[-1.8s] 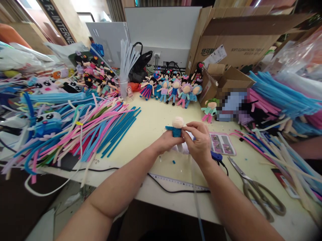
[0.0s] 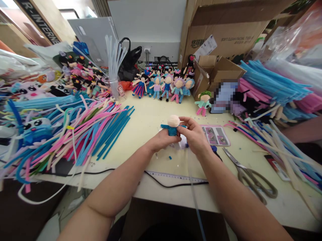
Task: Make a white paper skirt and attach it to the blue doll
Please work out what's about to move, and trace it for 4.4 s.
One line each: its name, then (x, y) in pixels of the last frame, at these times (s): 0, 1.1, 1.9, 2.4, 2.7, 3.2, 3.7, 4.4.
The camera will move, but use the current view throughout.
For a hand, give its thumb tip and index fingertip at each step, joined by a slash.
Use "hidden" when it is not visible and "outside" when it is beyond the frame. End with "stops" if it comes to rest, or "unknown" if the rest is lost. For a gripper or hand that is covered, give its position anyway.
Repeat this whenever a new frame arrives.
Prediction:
left hand: (181, 139)/(179, 136) (182, 139)/(179, 136) (180, 140)/(177, 140) (180, 137)/(181, 129) (179, 136)/(180, 129) (178, 137)/(181, 131) (182, 137)/(177, 138) (163, 115)/(176, 129)
right hand: (176, 127)/(179, 119) (179, 126)/(179, 117) (177, 127)/(178, 120) (171, 131)/(176, 118) (172, 130)/(176, 117) (172, 131)/(176, 117) (181, 123)/(178, 122) (178, 123)/(180, 127)

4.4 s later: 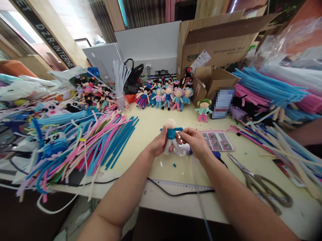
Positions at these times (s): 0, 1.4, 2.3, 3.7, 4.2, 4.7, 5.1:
pipe-cleaner doll with blue top and white legs: (171, 134) (169, 130) (150, 121) (147, 119) stops
left hand: (165, 124)/(179, 137) (171, 133)/(179, 128) (154, 120)/(153, 122) stops
right hand: (180, 131)/(182, 135) (193, 125)/(194, 130) (189, 128)/(191, 132) (181, 149)/(174, 150) unknown

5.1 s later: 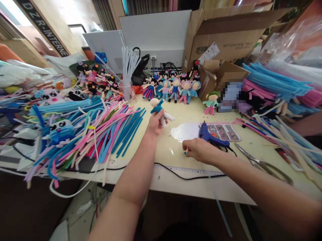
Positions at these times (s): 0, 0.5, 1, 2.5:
pipe-cleaner doll with blue top and white legs: (158, 109) (151, 106) (148, 102) (141, 111)
left hand: (165, 109)/(163, 112) (159, 106)/(157, 108) (156, 100)/(155, 104) (148, 110)/(147, 112)
right hand: (189, 154)/(185, 153) (177, 137)/(175, 138) (176, 128)/(173, 129) (189, 137)/(187, 138)

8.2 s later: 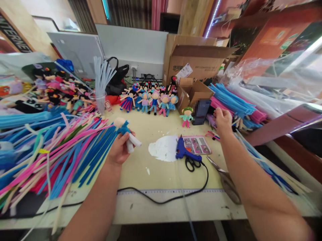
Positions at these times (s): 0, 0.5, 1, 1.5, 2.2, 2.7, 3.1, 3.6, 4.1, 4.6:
right hand: (218, 107)/(213, 109) (173, 142)/(166, 144) (162, 157)/(154, 151) (160, 156)/(157, 158) (159, 149)/(158, 152) (199, 66)/(198, 64) (192, 88)/(192, 89) (198, 84)/(198, 82) (190, 118)/(186, 106) (176, 145)/(173, 147)

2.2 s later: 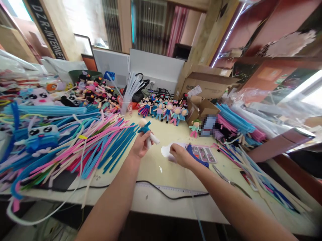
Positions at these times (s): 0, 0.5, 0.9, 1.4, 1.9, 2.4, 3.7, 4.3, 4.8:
right hand: (172, 151)/(172, 153) (210, 89)/(209, 87) (203, 104)/(202, 104) (208, 102)/(208, 100) (203, 126)/(200, 116) (187, 150)/(184, 151) unknown

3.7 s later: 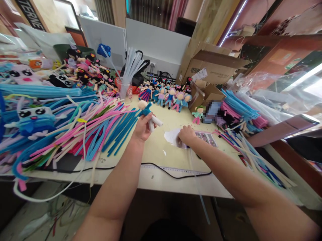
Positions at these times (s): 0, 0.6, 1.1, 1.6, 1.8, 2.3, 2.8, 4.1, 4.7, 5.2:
pipe-cleaner doll with blue top and white legs: (146, 112) (143, 112) (144, 111) (144, 112) (145, 112) (144, 112) (146, 112) (150, 112) (150, 114) (152, 115)
left hand: (153, 113)/(151, 114) (152, 112)/(150, 114) (152, 112)/(150, 114) (152, 111)/(150, 114) (152, 111)/(150, 114) (153, 112)/(151, 115) (154, 112)/(151, 115) (156, 115)/(154, 116) (158, 115)/(155, 117) (159, 116)/(157, 116)

